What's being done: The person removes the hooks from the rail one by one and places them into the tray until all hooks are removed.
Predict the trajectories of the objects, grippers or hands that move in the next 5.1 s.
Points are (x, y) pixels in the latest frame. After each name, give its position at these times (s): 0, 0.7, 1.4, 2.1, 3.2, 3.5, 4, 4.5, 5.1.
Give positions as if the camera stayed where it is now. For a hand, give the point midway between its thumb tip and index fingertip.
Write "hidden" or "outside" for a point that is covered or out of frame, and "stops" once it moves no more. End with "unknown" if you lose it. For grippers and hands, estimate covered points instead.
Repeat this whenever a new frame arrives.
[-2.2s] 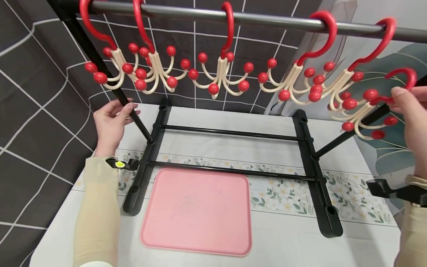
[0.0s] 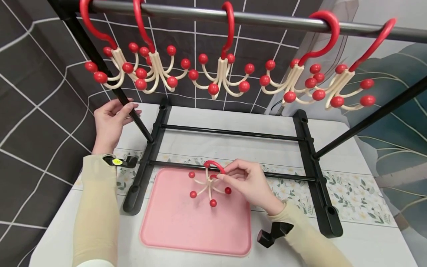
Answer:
red and cream multi-prong hook: (210, 182) (176, 185) (169, 186) stops
right hand: (223, 177) (185, 183) (175, 182) (176, 181) (222, 160) (243, 148) (278, 133) (338, 102) (387, 50)

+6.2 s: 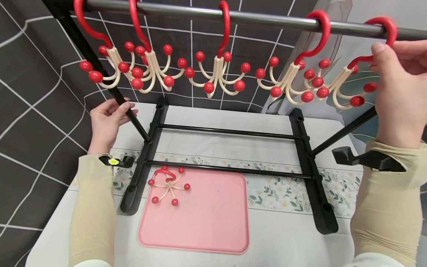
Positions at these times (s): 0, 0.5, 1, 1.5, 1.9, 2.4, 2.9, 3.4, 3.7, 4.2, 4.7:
red and cream multi-prong hook: (343, 76) (355, 72) (370, 74) (348, 94) (332, 108) (295, 130) (279, 143) (257, 154) (242, 161) (217, 177) (203, 187)
right hand: (394, 39) (409, 38) (421, 42) unknown

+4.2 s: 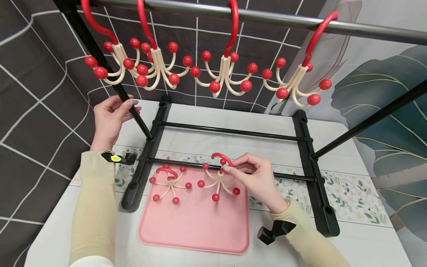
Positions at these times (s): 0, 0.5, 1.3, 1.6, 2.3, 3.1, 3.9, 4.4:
red and cream multi-prong hook: (220, 177) (205, 187) (197, 188) stops
right hand: (231, 169) (213, 179) (205, 184) (206, 186) (221, 171) (293, 110) (326, 47) (318, 40)

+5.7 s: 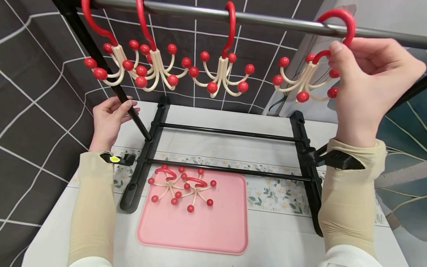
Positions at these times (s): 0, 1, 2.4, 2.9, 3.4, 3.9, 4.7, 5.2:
red and cream multi-prong hook: (308, 73) (308, 89) (238, 168) (231, 182) (225, 187) (222, 190) stops
right hand: (352, 38) (352, 64) (251, 162) (244, 177) (237, 186) (235, 193) (235, 191) (255, 150)

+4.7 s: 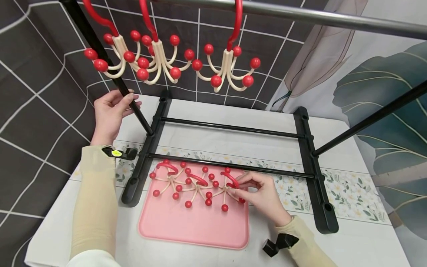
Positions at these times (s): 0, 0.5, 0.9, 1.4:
right hand: (237, 188) (259, 147) (287, 81) (260, 27)

